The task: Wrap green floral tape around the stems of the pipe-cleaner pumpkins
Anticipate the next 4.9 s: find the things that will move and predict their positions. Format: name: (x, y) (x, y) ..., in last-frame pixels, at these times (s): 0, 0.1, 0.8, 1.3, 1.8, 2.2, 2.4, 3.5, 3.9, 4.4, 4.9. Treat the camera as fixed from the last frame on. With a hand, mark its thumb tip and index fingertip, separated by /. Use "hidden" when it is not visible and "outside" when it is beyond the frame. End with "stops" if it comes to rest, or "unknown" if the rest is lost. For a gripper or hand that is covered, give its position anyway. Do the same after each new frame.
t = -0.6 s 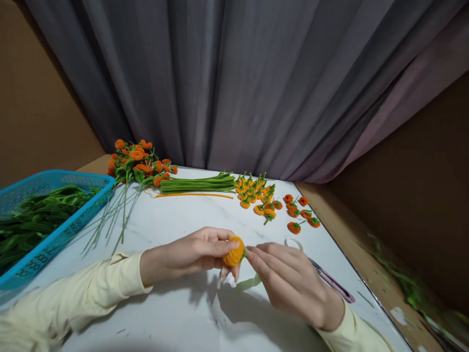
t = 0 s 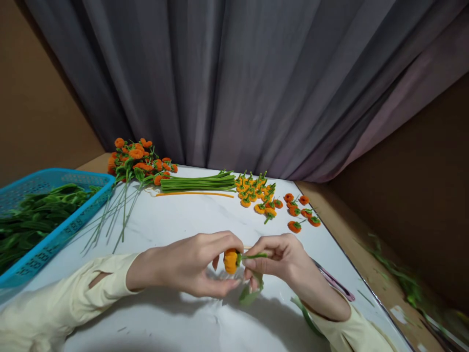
yellow-orange pipe-cleaner pumpkin with green stem: (234, 261) (234, 266) (232, 257) (230, 251) (234, 243) (227, 261) (225, 263) (229, 267) (231, 249) (229, 242) (231, 246)
strip of green floral tape: (253, 291) (256, 289) (257, 284) (247, 283) (248, 283) (251, 285) (250, 287) (250, 293) (266, 293) (260, 285) (255, 286)
left hand: (235, 281)/(247, 260) (235, 287)/(247, 263) (235, 265)/(238, 259) (240, 261)/(233, 255) (239, 254)/(239, 245) (231, 266)/(239, 263) (232, 266)/(241, 268) (237, 254)/(236, 268) (239, 258)/(235, 252) (226, 249)/(235, 242) (225, 254)/(240, 239)
right hand: (244, 264)/(247, 267) (244, 265)/(247, 269) (245, 258)/(241, 263) (253, 264)/(239, 263) (250, 263)/(239, 266) (242, 259)/(240, 268) (240, 263)/(239, 273) (250, 270)/(238, 270) (247, 254)/(242, 251) (249, 245)/(241, 243) (245, 245)/(233, 233)

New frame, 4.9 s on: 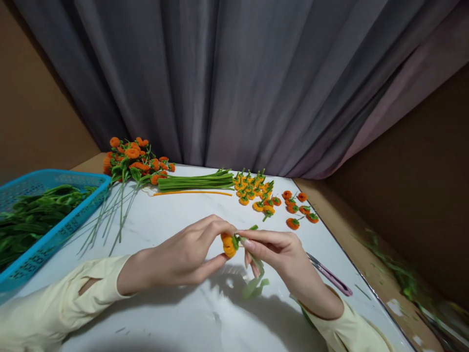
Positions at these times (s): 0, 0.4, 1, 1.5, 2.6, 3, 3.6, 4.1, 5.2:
yellow-orange pipe-cleaner pumpkin with green stem: (230, 244) (233, 250) (230, 253) (232, 257) (231, 263) (230, 264) (231, 261) (233, 258) (230, 266)
strip of green floral tape: (255, 284) (253, 283) (253, 282) (252, 285) (249, 286) (248, 284) (246, 283) (244, 284) (242, 292)
left hand: (224, 253)/(238, 237) (225, 254)/(247, 245) (224, 257)/(245, 246) (226, 266)/(242, 260) (227, 259)/(240, 252) (226, 260)/(245, 252) (223, 255)/(243, 250) (231, 264)/(240, 263) (231, 273)/(234, 276)
right hand: (244, 243)/(232, 231) (243, 244)/(244, 226) (242, 246)/(242, 249) (243, 253)/(245, 257) (242, 256)/(244, 262) (245, 260)/(242, 263) (245, 258)/(240, 261) (246, 258)/(246, 269) (243, 270)/(241, 270)

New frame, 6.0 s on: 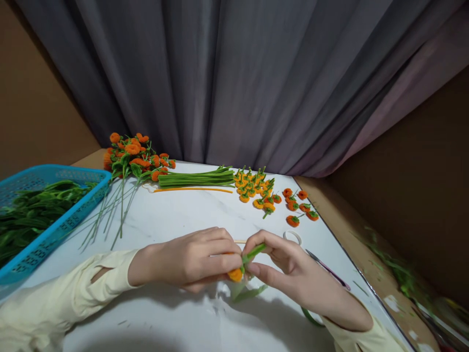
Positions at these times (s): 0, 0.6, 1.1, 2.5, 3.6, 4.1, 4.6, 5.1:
yellow-orange pipe-cleaner pumpkin with green stem: (236, 273) (234, 271) (234, 265) (223, 288) (220, 285) (218, 276) (221, 279) (221, 281)
strip of green floral tape: (245, 292) (267, 294) (253, 279) (241, 336) (236, 337) (242, 322) (241, 322) (242, 326)
left hand: (231, 275)/(241, 274) (229, 274)/(245, 271) (233, 272)/(246, 261) (227, 281)/(225, 276) (215, 287)/(229, 278) (213, 279)/(230, 266) (215, 284)/(231, 275) (215, 284)/(233, 278)
right hand: (246, 266)/(245, 259) (242, 262)/(246, 256) (249, 259)/(248, 256) (232, 291)/(235, 282) (228, 285)/(230, 286) (232, 281)/(231, 287) (230, 276)/(227, 281) (228, 274)/(232, 279)

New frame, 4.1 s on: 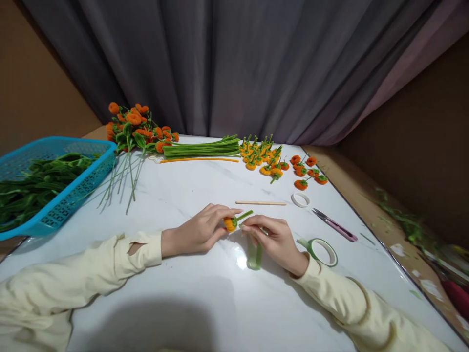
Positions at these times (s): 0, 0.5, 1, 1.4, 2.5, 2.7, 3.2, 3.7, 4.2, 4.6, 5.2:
strip of green floral tape: (254, 256) (253, 257) (254, 259) (255, 259) (270, 262) (270, 262) (269, 261) (268, 260) (268, 263) (271, 262) (273, 262)
left hand: (225, 228)/(241, 214) (227, 232)/(243, 220) (227, 231)/(244, 222) (228, 234)/(244, 227) (225, 235)/(241, 219) (223, 235)/(241, 220) (235, 219)/(242, 224) (234, 228)/(235, 217) (234, 238)/(233, 225) (234, 234)/(233, 219) (230, 235)/(236, 225)
right hand: (244, 225)/(243, 232) (241, 222)/(239, 228) (239, 220)/(243, 226) (241, 221)/(243, 227) (241, 226)/(240, 227) (240, 227)/(243, 219) (243, 227)/(247, 234) (241, 227)/(250, 231) (241, 225)/(243, 221) (242, 223)/(245, 225) (243, 223)/(250, 219)

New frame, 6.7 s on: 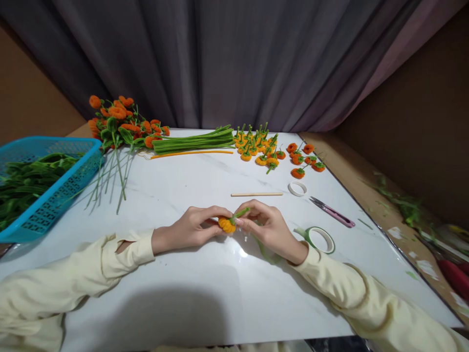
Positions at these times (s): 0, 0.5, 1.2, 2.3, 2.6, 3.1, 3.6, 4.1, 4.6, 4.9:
yellow-orange pipe-cleaner pumpkin with green stem: (227, 225) (228, 218) (225, 218) (226, 217) (227, 221) (226, 221) (225, 216) (225, 218) (226, 225) (222, 207)
strip of green floral tape: (269, 256) (268, 257) (266, 257) (255, 261) (256, 262) (257, 262) (253, 263) (253, 268) stops
left hand: (223, 228)/(233, 219) (230, 226)/(230, 214) (227, 217)/(230, 213) (230, 219)/(230, 213) (228, 232)/(232, 218) (230, 227)/(229, 222) (230, 216)/(229, 216) (228, 215)/(230, 220) (228, 221)/(229, 225) (223, 205)/(228, 202)
right hand: (234, 220)/(237, 218) (236, 220)/(238, 216) (238, 223)/(237, 217) (242, 218)/(238, 218) (243, 220)/(237, 222) (241, 222)/(235, 223) (235, 222)/(236, 220) (234, 226)/(238, 224) (245, 227)/(237, 233) (238, 219)/(239, 222)

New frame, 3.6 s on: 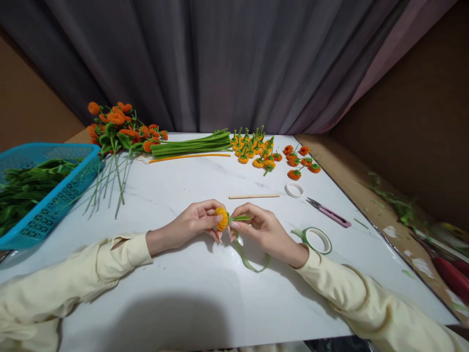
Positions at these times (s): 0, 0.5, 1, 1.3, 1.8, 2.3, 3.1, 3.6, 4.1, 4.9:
yellow-orange pipe-cleaner pumpkin with green stem: (222, 218) (222, 220) (223, 227) (219, 209) (222, 210) (225, 221) (226, 224) (225, 225) (226, 229) (227, 231)
strip of green floral tape: (250, 264) (250, 269) (254, 267) (252, 270) (252, 268) (254, 269) (254, 267) (256, 268) stops
left hand: (226, 218)/(226, 219) (224, 217)/(226, 222) (225, 224)/(226, 227) (220, 208)/(225, 204) (220, 212)/(225, 203) (225, 228)/(226, 217) (231, 220)/(225, 215) (227, 224)/(225, 217) (220, 234)/(236, 224) (218, 235)/(232, 232)
right hand: (231, 224)/(232, 222) (230, 228)/(234, 226) (241, 229)/(234, 235) (235, 221)/(236, 224) (236, 217)/(231, 214) (232, 220)/(236, 215) (231, 222)/(232, 218) (233, 221)/(230, 221) (232, 222)/(233, 224) (232, 223)/(233, 228)

